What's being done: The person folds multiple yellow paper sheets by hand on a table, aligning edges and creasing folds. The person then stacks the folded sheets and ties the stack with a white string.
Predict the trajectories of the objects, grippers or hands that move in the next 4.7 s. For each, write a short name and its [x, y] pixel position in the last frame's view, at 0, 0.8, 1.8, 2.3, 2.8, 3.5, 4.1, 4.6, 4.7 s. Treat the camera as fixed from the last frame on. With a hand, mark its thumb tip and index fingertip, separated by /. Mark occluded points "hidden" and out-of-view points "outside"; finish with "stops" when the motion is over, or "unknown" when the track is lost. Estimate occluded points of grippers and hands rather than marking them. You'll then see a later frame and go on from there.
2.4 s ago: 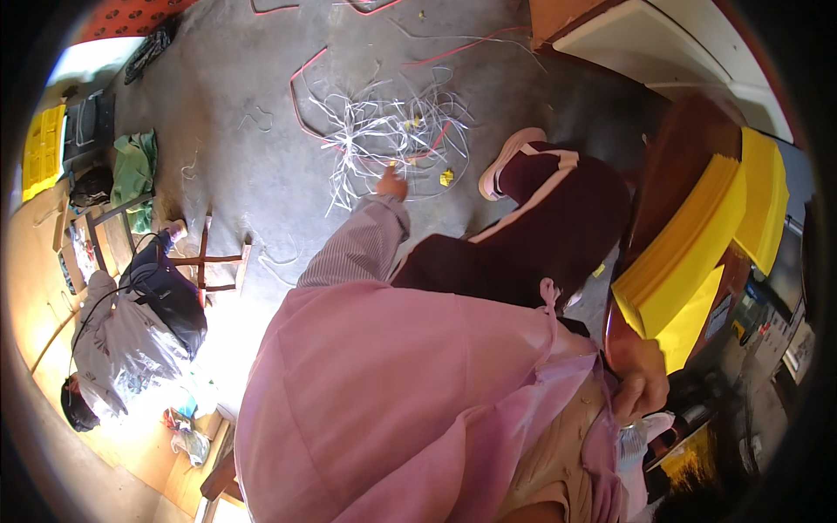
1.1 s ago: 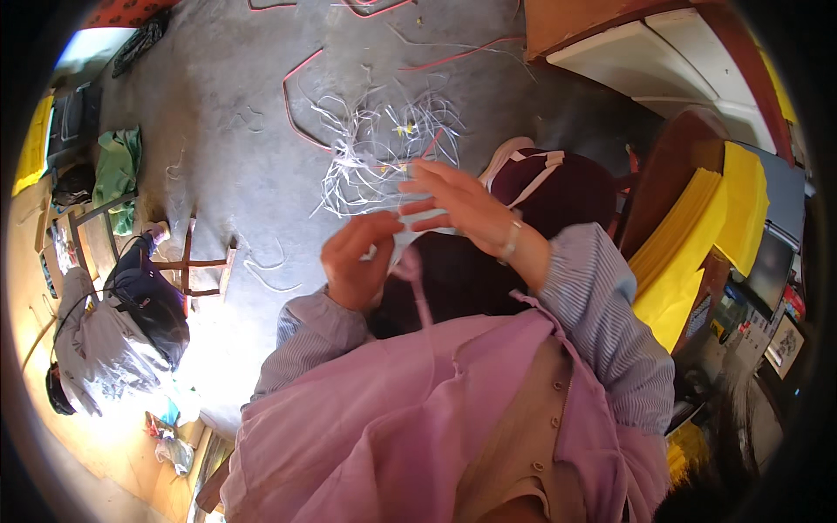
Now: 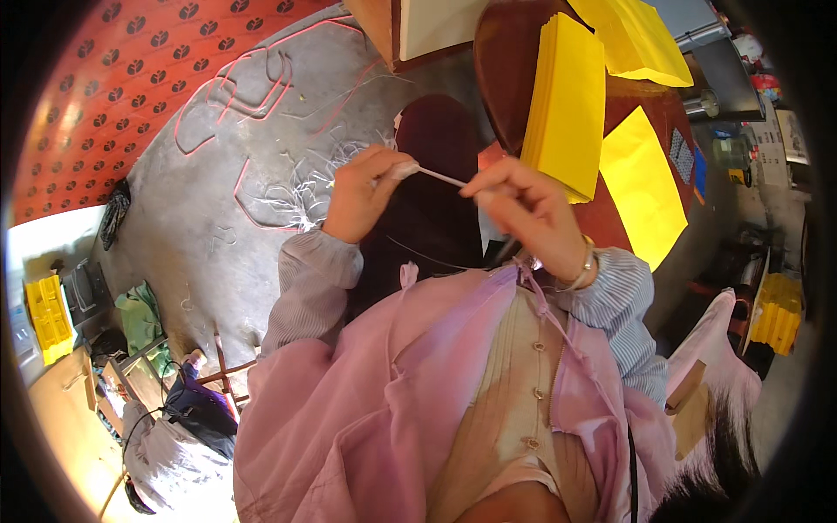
white string: [441, 177] [477, 211] [517, 200] [510, 192] [509, 198] [538, 221] [479, 148] [480, 120] [483, 108]
stack of folded yellow paper: [566, 107] [566, 107] [568, 110] [582, 116] [568, 112] [551, 131] [561, 125] stops
left hand: [408, 171]/[413, 157] [441, 202]/[482, 211] [485, 146]/[484, 153] [489, 141]/[484, 140] [482, 153]/[483, 155] [464, 179]/[470, 182] [471, 111]/[479, 131] [457, 72]/[467, 80] [458, 64]/[468, 71]
right hand: [482, 197]/[464, 195] [507, 230]/[491, 235] [565, 188]/[562, 184] [557, 192]/[558, 184] [561, 182]/[558, 183] [544, 238]/[548, 240] [556, 196]/[562, 197] [569, 154]/[575, 151] [572, 145]/[578, 141]

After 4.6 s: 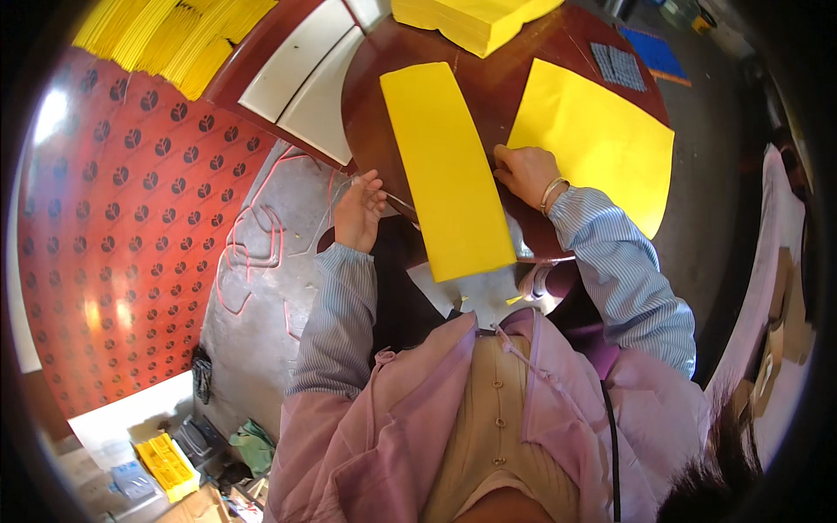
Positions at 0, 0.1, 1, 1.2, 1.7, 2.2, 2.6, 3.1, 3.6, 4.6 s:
white string: [399, 203] [397, 190] [374, 149] [401, 135] [389, 133] [436, 132] [463, 125] [467, 124] [467, 121] [466, 135]
left hand: [357, 177]/[374, 173] [354, 168]/[370, 163] [398, 159]/[391, 164] [400, 159]/[394, 160] [413, 130]/[423, 144] [432, 139]/[433, 144] [465, 157]/[460, 143] [470, 154]/[461, 148] [462, 142]/[454, 128] [463, 131]/[465, 131]
right hand: [498, 171]/[502, 163] [497, 159]/[500, 150] [444, 147]/[441, 138] [441, 166]/[427, 152] [443, 168]/[424, 152] [444, 148]/[443, 142] [456, 130]/[455, 136] [476, 113]/[471, 124] [481, 104]/[474, 113] [475, 138]/[476, 133]

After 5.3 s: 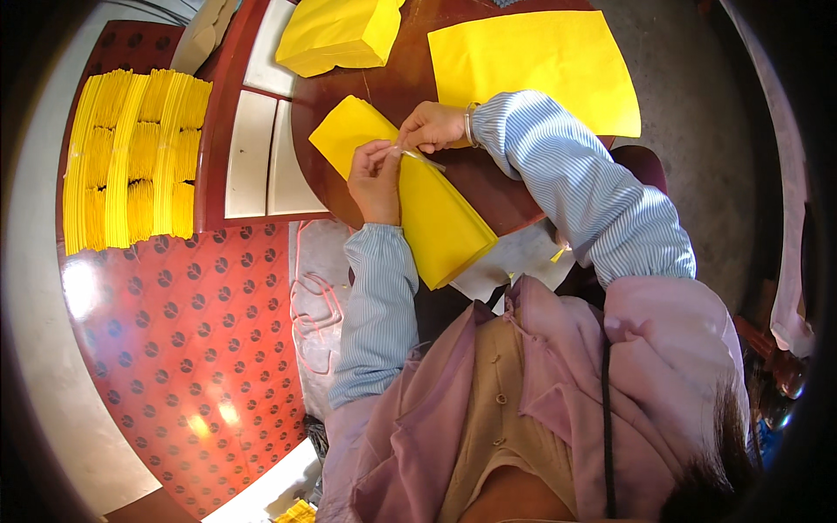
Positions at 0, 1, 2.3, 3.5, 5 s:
left hand: [398, 150]/[388, 144] [392, 154]/[389, 152] [394, 151]/[386, 142] [370, 155]/[376, 157] [399, 146]/[401, 143]
right hand: [403, 146]/[402, 153] [400, 154]/[409, 156] [394, 148]/[396, 141] [396, 136]/[385, 136] [427, 145]/[426, 139]

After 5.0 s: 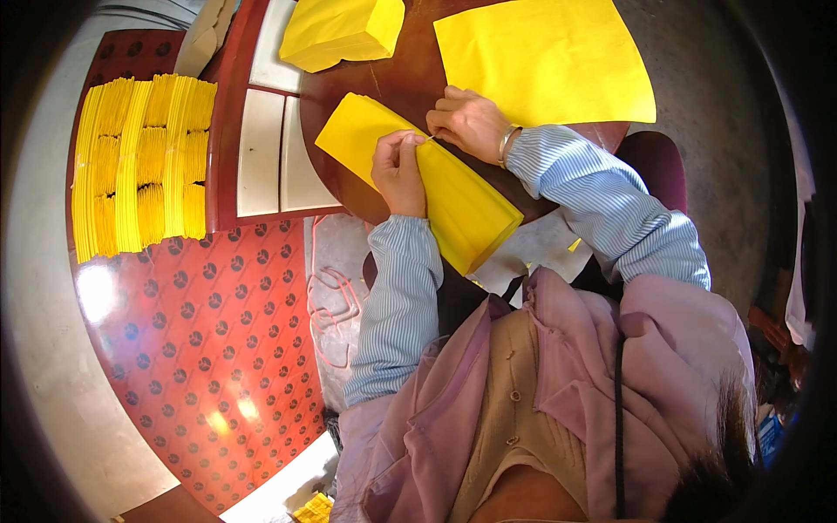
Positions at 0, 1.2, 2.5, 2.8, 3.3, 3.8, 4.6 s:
left hand: [410, 137]/[412, 134] [431, 143]/[426, 139] [436, 137]/[429, 137] [436, 140]/[429, 142] [427, 139]/[422, 141] [415, 145]/[410, 147] [414, 154]/[409, 157]
right hand: [439, 135]/[437, 129] [426, 134]/[428, 127] [447, 136]/[446, 132] [447, 133]/[445, 130] [429, 131]/[435, 134] [416, 144]/[413, 146] [417, 138]/[417, 133]

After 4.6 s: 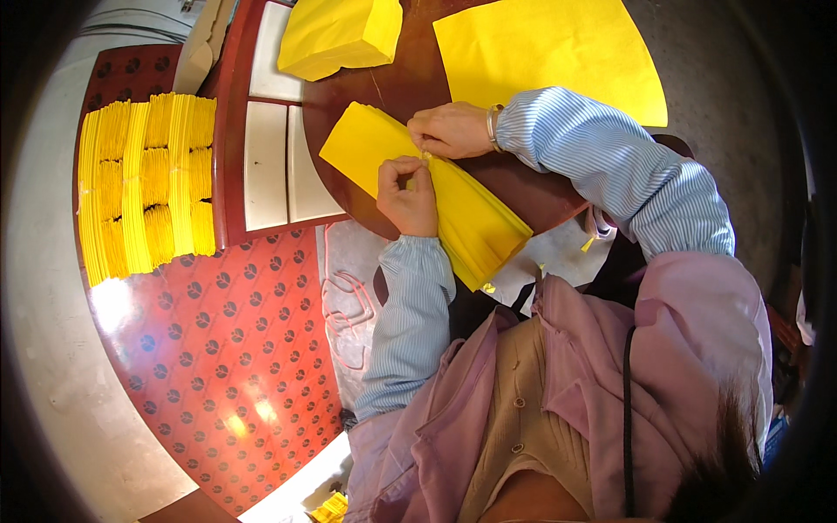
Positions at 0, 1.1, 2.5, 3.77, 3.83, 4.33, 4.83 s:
white string: [425, 156] [418, 166] [418, 166] [398, 119] [391, 120] [432, 163] [373, 106]
stack of folded yellow paper: [434, 191] [434, 191] [418, 187] [355, 123] [346, 119] [385, 142] [360, 115]
left hand: [421, 164]/[415, 168] [394, 115]/[378, 93] [403, 185]/[367, 169] [343, 147]/[333, 107] [339, 142]/[319, 103] [391, 177]/[358, 134] [317, 100]/[328, 85]
right hand: [423, 147]/[422, 141] [463, 288]/[426, 254] [481, 264]/[442, 226] [396, 116]/[369, 65] [394, 112]/[355, 58] [457, 169]/[407, 103] [398, 125]/[380, 85]

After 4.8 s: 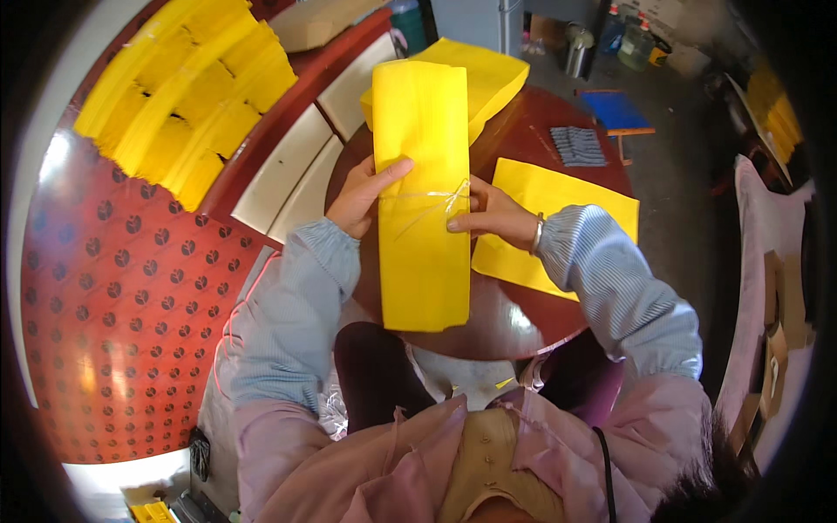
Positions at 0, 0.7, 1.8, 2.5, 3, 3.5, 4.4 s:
white string: [434, 197] [394, 169] outside [98, 65] [120, 72] [120, 79] [118, 89]
stack of folded yellow paper: [424, 199] [395, 155] hidden [73, 86] [109, 71] [108, 78] [109, 86]
left hand: [407, 164]/[410, 154] [326, 208]/[334, 189] [77, 97]/[99, 95] [47, 162]/[66, 157] [98, 85]/[115, 91] [101, 99]/[115, 112] [111, 93]/[120, 96]
right hand: [450, 227]/[444, 183] [434, 236]/[417, 205] outside outside/[162, 4] [145, 2]/[140, 31] [134, 24]/[144, 44] [119, 62]/[135, 67]

